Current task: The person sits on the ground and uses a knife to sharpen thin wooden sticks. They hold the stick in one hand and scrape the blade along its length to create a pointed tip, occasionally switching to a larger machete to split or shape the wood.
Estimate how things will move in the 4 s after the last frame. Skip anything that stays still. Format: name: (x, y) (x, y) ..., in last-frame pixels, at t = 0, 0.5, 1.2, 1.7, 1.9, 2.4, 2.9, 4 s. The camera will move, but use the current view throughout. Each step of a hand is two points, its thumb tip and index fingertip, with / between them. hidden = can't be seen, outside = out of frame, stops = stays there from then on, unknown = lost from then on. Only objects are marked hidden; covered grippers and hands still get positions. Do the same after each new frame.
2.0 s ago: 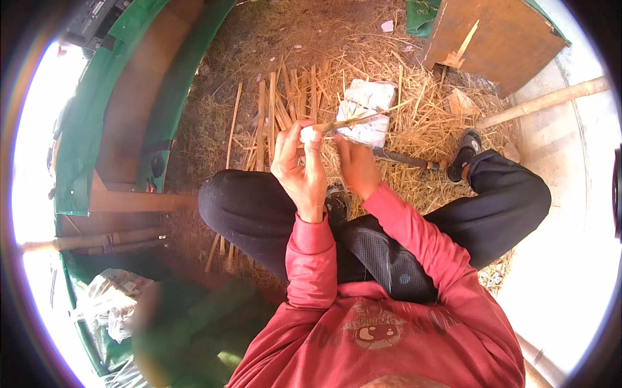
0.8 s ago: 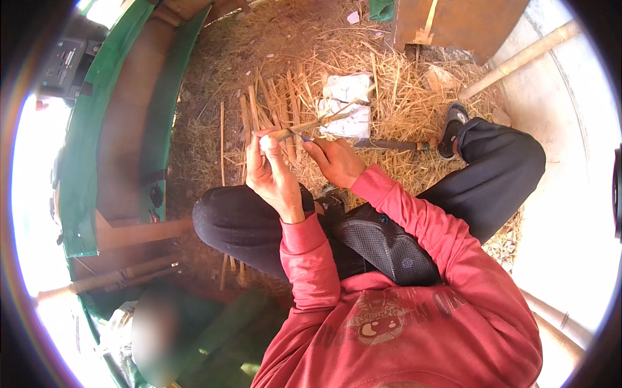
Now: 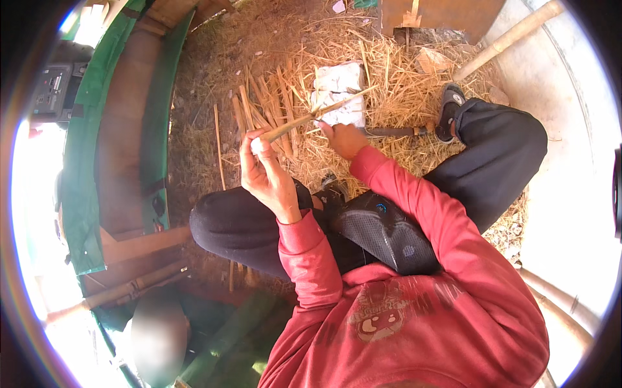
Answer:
thin bamboo stick: (296, 122) (289, 122) (293, 122) (292, 127) (300, 123) (289, 132) (295, 128) (322, 131)
blue utility knife: (318, 123) (306, 129) (310, 121) (297, 129) (319, 122) (294, 132) (320, 123) (344, 132)
left hand: (260, 138)/(261, 132) (254, 142)/(253, 132) (260, 142)/(259, 133) (262, 147)/(261, 135) (268, 144)/(263, 133) (247, 151)/(243, 139) (252, 149)/(250, 138) (278, 146)/(276, 134)
right hand: (318, 128)/(332, 137) (302, 136)/(310, 141) (308, 126)/(320, 141) (294, 132)/(310, 150) (317, 124)/(332, 141) (295, 137)/(297, 145) (310, 134)/(325, 147) (337, 117)/(343, 139)

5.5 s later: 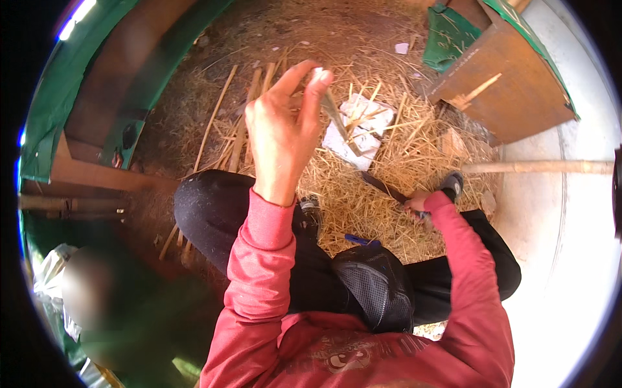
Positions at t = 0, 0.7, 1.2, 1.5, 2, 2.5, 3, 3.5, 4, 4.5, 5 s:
thin bamboo stick: (338, 121) (347, 135) (340, 131) (348, 126) (347, 130) (348, 145) (340, 139) (353, 134) (361, 138) (351, 140) (339, 147)
machete with wooden handle: (391, 191) (372, 162) (458, 191) (503, 181) (369, 165) (366, 169) (362, 109) (374, 159) (367, 160) (376, 161) (387, 135)
left hand: (322, 78)/(309, 70) (355, 83)/(339, 72) (339, 64)/(323, 55) (342, 64)/(326, 53) (339, 73)/(320, 62) (336, 67)/(319, 57) (320, 71)/(303, 64) (324, 71)/(310, 62) (344, 74)/(329, 61) (342, 76)/(323, 59) (324, 74)/(308, 63)
right hand: (404, 207)/(409, 210) (379, 182)/(377, 184) (475, 203)/(484, 203) (531, 184)/(536, 179) (376, 186)/(376, 188) (378, 182)/(380, 182) (380, 166)/(373, 170) (379, 172)/(371, 193) (371, 181)/(375, 189) (369, 174)/(372, 176) (378, 170)/(373, 177)

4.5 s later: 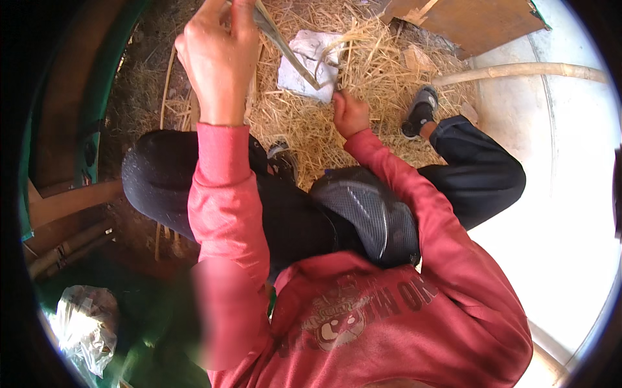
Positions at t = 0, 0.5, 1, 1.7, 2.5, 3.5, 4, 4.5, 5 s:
thin bamboo stick: (286, 50) (272, 60) (268, 51) (243, 48) (280, 70) (302, 69) (310, 71) (297, 78) (303, 78)
blue utility knife: (331, 172) (331, 172) (331, 172) (331, 172) (311, 90) (310, 95) (305, 101) (342, 111) (291, 101)
machete with wooden handle: (335, 85) (341, 58) (358, 72) (365, 82) stops
left hand: outside outside (219, 2)/(207, 6) (191, 20)/(182, 26) (227, 79)/(221, 72) (265, 99)/(256, 92) (265, 105)/(260, 99) (237, 106)/(232, 98) (243, 96)/(236, 94)
right hand: (331, 100)/(336, 102) (340, 94)/(337, 104) (360, 98)/(363, 104) (341, 180)/(342, 177) (302, 117)/(309, 106) (297, 118)/(305, 108) (295, 121)/(305, 115) (330, 115)/(339, 113) (282, 125)/(293, 114)

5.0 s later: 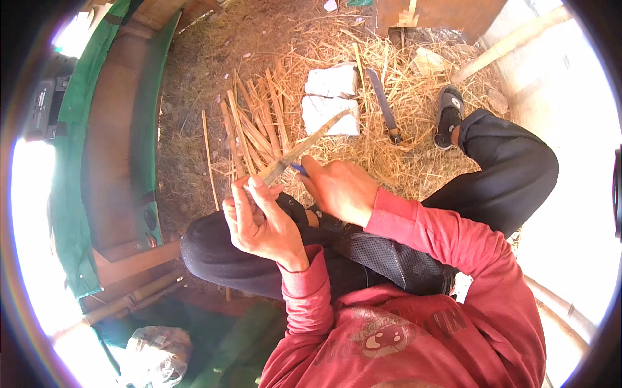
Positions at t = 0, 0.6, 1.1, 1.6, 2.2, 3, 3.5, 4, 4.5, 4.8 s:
thin bamboo stick: (301, 147) (301, 146) (304, 147) (303, 151) (313, 148) (312, 136) (304, 140) (298, 139) stops
blue utility knife: (299, 169) (301, 185) (302, 174) (307, 175) (347, 145) (401, 127) (394, 125) (322, 137) (384, 108) (339, 119)
left hand: (255, 181)/(250, 179) (256, 174)/(252, 171) (257, 173)/(258, 176) (257, 171)/(264, 176) (270, 169)/(267, 169) (268, 177)/(256, 170) (259, 165)/(252, 161) (257, 177)/(252, 171) (262, 177)/(257, 169) (268, 174)/(259, 166)
right hand: (303, 186)/(311, 173) (305, 202)/(314, 186) (309, 186)/(318, 175) (314, 170)/(320, 157) (341, 146)/(347, 140) (376, 137)/(380, 134) (386, 129)/(392, 132) (322, 153)/(331, 150) (377, 128)/(384, 128) (350, 138)/(353, 135)

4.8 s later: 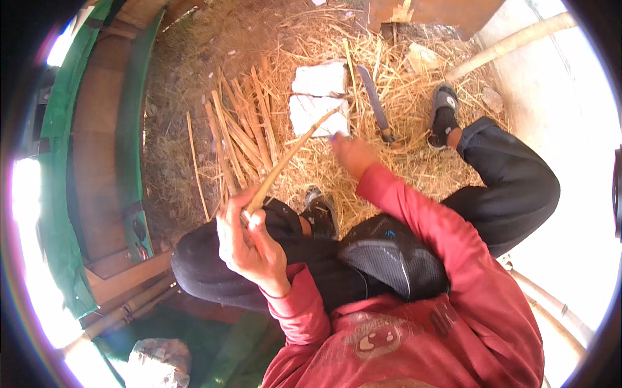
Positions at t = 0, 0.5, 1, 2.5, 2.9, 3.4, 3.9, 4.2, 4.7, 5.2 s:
thin bamboo stick: (289, 154) (288, 154) (296, 146) (296, 149) (292, 147) (280, 152) (283, 156) (279, 154) (274, 163) (294, 154)
blue utility knife: (332, 139) (361, 139) (367, 131) (334, 141) (393, 133) (285, 186) (289, 188) (339, 141) (288, 159) (336, 146)
left hand: (256, 200)/(246, 189) (253, 196)/(245, 187) (260, 196)/(254, 183) (270, 207)/(268, 199) (263, 201)/(255, 189) (248, 205)/(233, 193) (258, 200)/(246, 196) (242, 197)/(236, 190) (238, 201)/(232, 193) (263, 194)/(250, 182)
right hand: (340, 143)/(343, 138) (354, 141)/(362, 139) (353, 133)/(358, 131) (328, 146)/(336, 141) (385, 129)/(391, 132) (281, 196)/(294, 187) (283, 198)/(292, 185) (318, 151)/(328, 148) (306, 172)/(312, 162) (320, 154)/(330, 155)

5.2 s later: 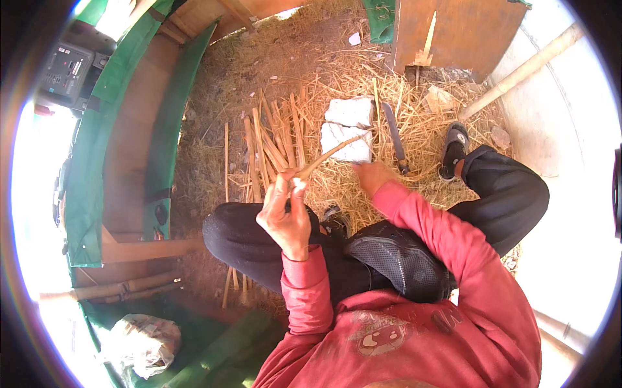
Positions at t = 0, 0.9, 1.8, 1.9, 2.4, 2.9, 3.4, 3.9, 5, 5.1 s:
thin bamboo stick: (326, 156) (320, 157) (317, 158) (320, 157) (323, 157) (317, 157) (322, 154) (312, 160) (323, 156) (312, 164)
blue utility knife: (357, 165) (319, 178) (331, 182) (343, 169) (349, 164) (339, 165) (361, 161) (308, 175) (402, 154) (389, 152)
left hand: (297, 184)/(290, 172) (292, 190)/(288, 178) (302, 191)/(296, 181) (307, 191)/(301, 182) (302, 194)/(299, 182) (295, 186)/(293, 180) (289, 184)/(282, 177) (278, 187)/(268, 185) (277, 180)/(266, 177) (278, 182)/(267, 179)
right hand: (343, 169)/(351, 173) (319, 183)/(330, 181) (332, 180)/(342, 178) (337, 178)/(347, 176) (339, 174)/(350, 174) (334, 173)/(342, 171) (350, 162)/(360, 163) (313, 179)/(317, 173) (397, 155)/(401, 154) (388, 153)/(392, 152)

